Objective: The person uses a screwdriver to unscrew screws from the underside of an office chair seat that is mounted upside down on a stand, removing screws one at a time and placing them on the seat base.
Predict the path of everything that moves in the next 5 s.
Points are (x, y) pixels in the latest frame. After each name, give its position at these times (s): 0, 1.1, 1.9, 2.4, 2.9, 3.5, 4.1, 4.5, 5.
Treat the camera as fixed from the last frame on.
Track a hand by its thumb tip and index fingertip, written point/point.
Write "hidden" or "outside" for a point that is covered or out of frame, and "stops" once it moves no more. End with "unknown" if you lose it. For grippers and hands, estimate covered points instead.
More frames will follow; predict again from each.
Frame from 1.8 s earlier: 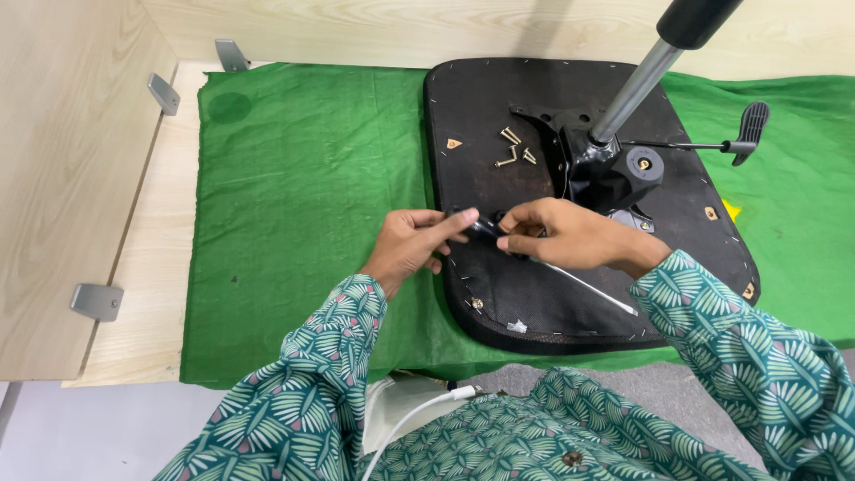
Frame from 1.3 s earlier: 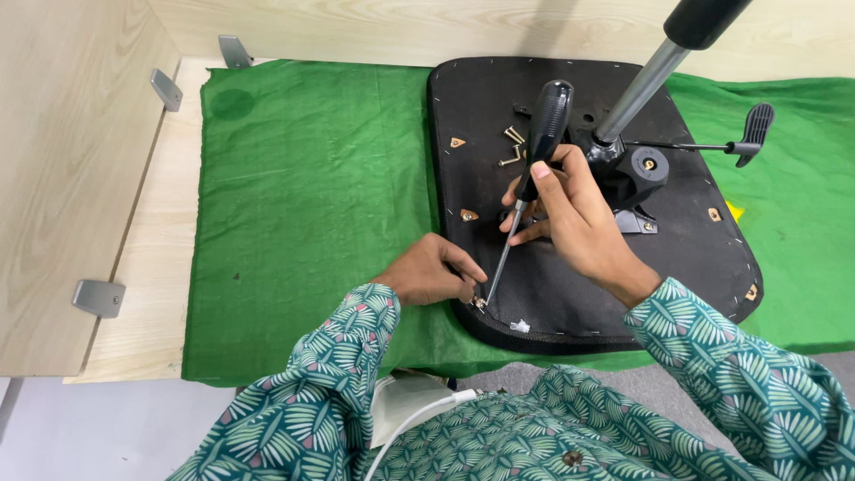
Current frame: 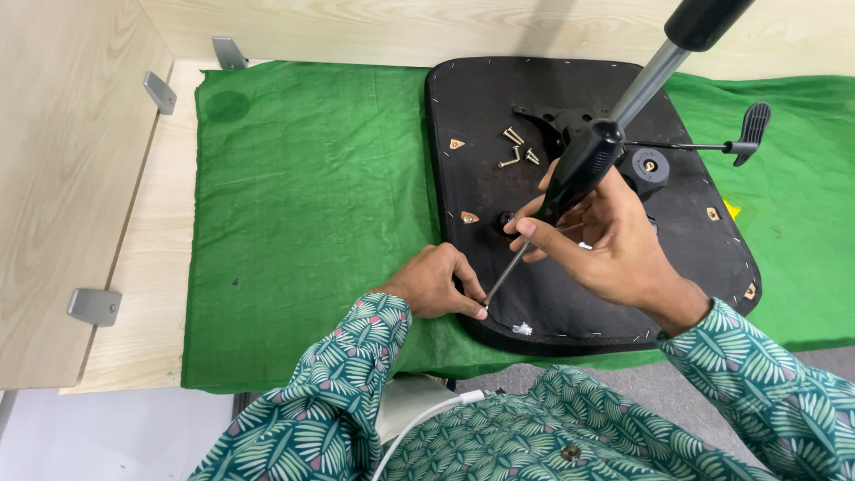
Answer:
long black-handled screwdriver: (549, 214) (540, 239) (516, 271) (522, 258) (534, 240) (576, 219) (539, 237) stops
short black-handled screwdriver: (550, 238) (550, 238) (550, 238) (550, 238) (550, 238) (561, 239) (547, 262) (533, 249) (534, 210)
left hand: (480, 317)/(481, 302) (479, 317)/(475, 300) (478, 318)/(472, 299) (482, 317)/(473, 304) (495, 307)/(476, 299) (522, 251)/(512, 206) (515, 268)/(511, 257) (501, 223)/(485, 237) (465, 208)/(484, 239)
right hand: (529, 230)/(544, 187) (504, 268)/(539, 244) (484, 286)/(511, 285) (493, 271)/(514, 270) (522, 249)/(524, 248) (562, 231)/(564, 211) (540, 254)/(548, 232) (517, 231)/(516, 224) (530, 189)/(523, 172)

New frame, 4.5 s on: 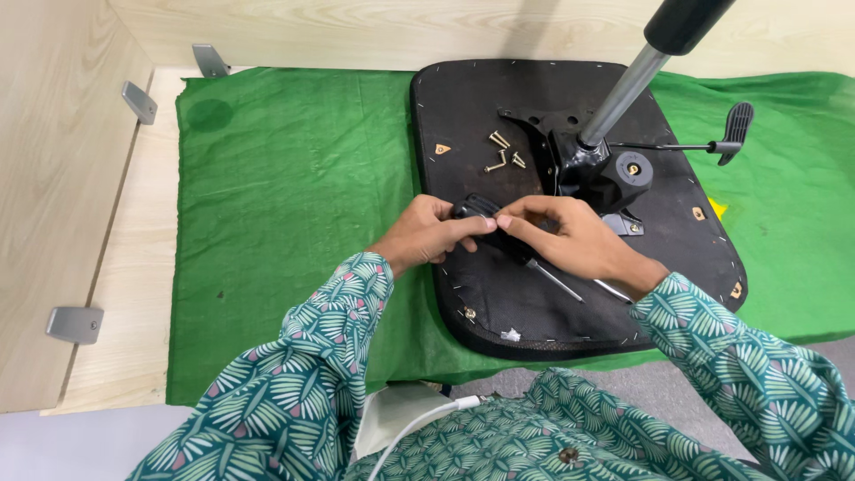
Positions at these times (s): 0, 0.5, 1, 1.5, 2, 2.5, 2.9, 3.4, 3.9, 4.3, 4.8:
short black-handled screwdriver: (518, 251) (519, 212) (496, 237) (497, 264) (486, 288) (473, 282) (457, 312) (521, 252) (501, 274) (501, 273) (503, 262)
left hand: (489, 225)/(474, 239) (453, 210)/(473, 240) (468, 317)/(469, 302) (469, 311)/(470, 300) (468, 315)/(464, 302) (468, 307)/(459, 300) (470, 323)/(464, 302) (475, 315)/(463, 306) (466, 318)/(474, 304) (474, 308)/(468, 302) (470, 314)/(474, 299)
right hand: (506, 232)/(504, 225) (516, 190)/(509, 173) (505, 225)/(512, 199) (494, 284)/(486, 248) (463, 302)/(499, 282) (459, 303)/(482, 279) (460, 330)/(457, 309) (488, 270)/(498, 259) (482, 311)/(477, 296) (482, 307)/(476, 295) (475, 274)/(476, 285)

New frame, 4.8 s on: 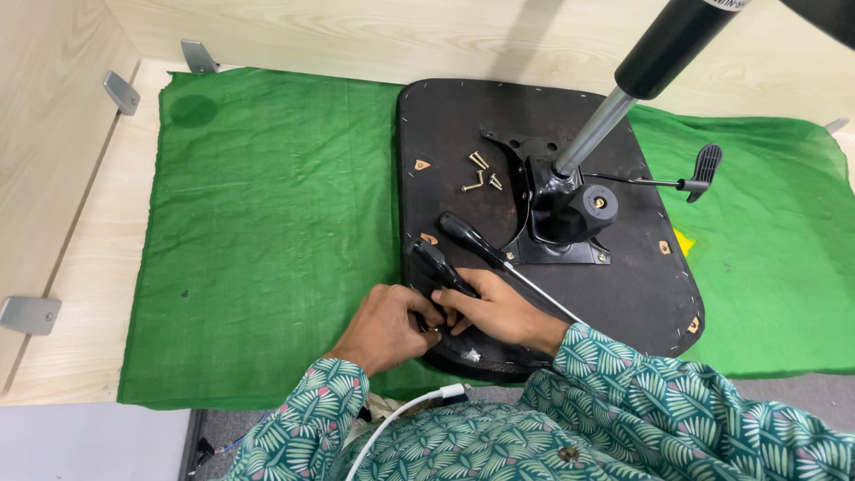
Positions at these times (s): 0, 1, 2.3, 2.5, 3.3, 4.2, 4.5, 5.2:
short black-handled screwdriver: (464, 289) (468, 280) (453, 297) (464, 274) (481, 282) (473, 300) (479, 313) (462, 306)
right hand: (440, 296)/(441, 307) (448, 297)/(448, 292) (436, 319)/(424, 309) (454, 290)/(438, 282) (469, 301)/(457, 293) (440, 328)/(466, 317) (431, 318)/(490, 322) (437, 320)/(430, 313)

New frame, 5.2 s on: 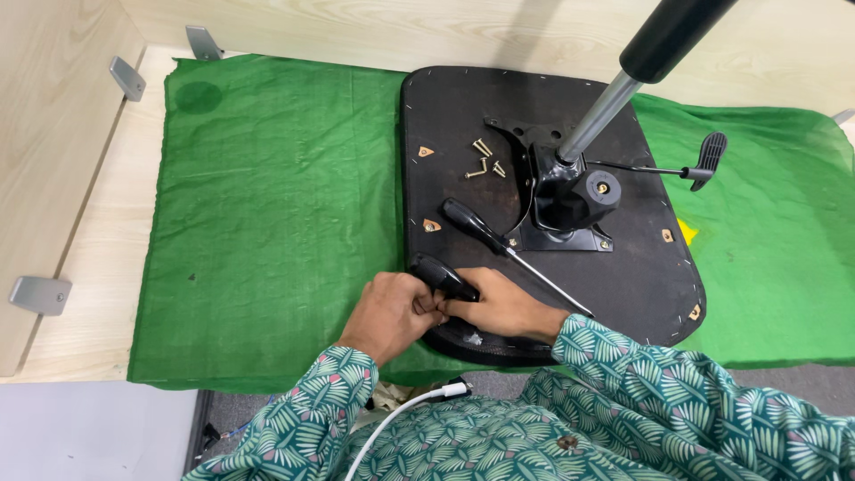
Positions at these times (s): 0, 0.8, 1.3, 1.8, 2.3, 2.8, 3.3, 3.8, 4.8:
short black-handled screwdriver: (468, 293) (469, 293) (467, 293) (460, 289) (484, 229) (478, 272) (472, 281) (474, 284) (481, 268)
right hand: (443, 307)/(436, 300) (450, 322)/(442, 309) (451, 322)/(441, 310) (451, 308)/(446, 307) (475, 228)/(469, 217) (466, 277)/(460, 272) (464, 304)/(456, 276) (464, 310)/(452, 286) (453, 278)/(476, 280)

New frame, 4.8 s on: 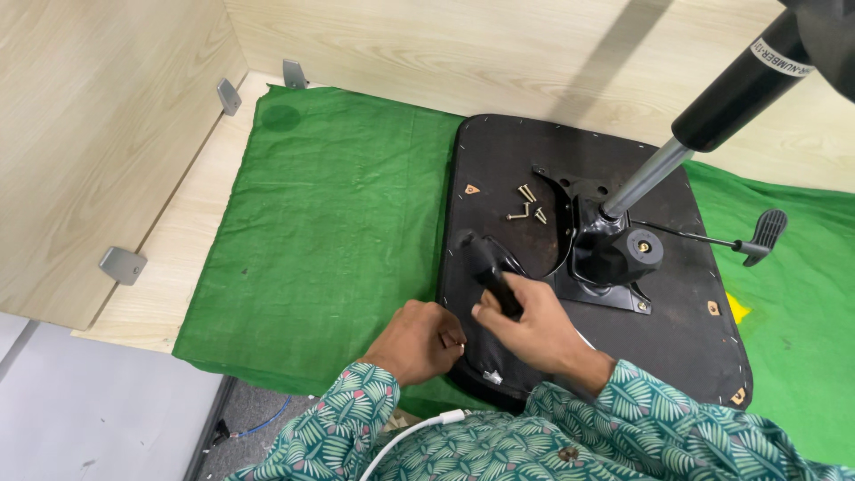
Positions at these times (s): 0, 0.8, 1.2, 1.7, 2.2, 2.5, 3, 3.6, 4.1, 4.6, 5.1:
long black-handled screwdriver: (526, 289) (526, 289) (534, 297) (531, 268) (515, 256) (510, 273) (501, 316) (502, 339) (491, 328) (494, 317) (505, 320)
short black-handled screwdriver: (509, 305) (494, 330) stops
right hand: (480, 310)/(502, 316) (484, 321)/(512, 306) (524, 303)/(532, 279) (530, 264)/(524, 270) (523, 242)/(520, 232) (515, 274)/(511, 249) (496, 328)/(481, 299) (468, 356)/(507, 326) (481, 346)/(472, 317) (480, 334)/(477, 305) (474, 326)/(493, 321)

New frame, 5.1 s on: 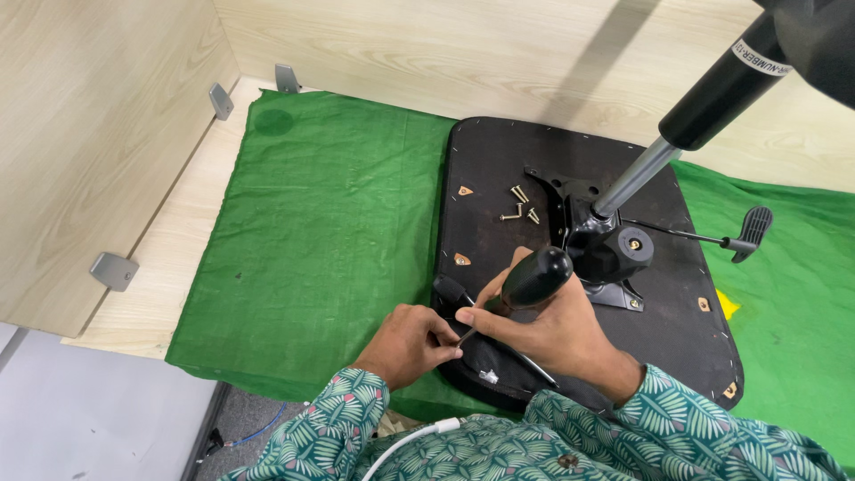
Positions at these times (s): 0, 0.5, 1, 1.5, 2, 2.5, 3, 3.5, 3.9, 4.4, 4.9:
long black-handled screwdriver: (500, 306) (550, 260) (541, 298) (535, 300) stops
short black-handled screwdriver: (493, 330) (493, 330) (493, 330) (493, 330) (489, 309) (484, 284) (481, 297) (489, 309) (486, 321) (464, 320) (481, 327)
right hand: (469, 317)/(488, 311) (524, 260)/(533, 257) (532, 308)/(534, 286) (498, 307)/(506, 275) (470, 308)/(481, 285) (485, 286)/(491, 263) (472, 316)/(483, 279) (479, 330)/(479, 301) (471, 343)/(461, 318) (458, 343)/(445, 314) (447, 338)/(462, 321)

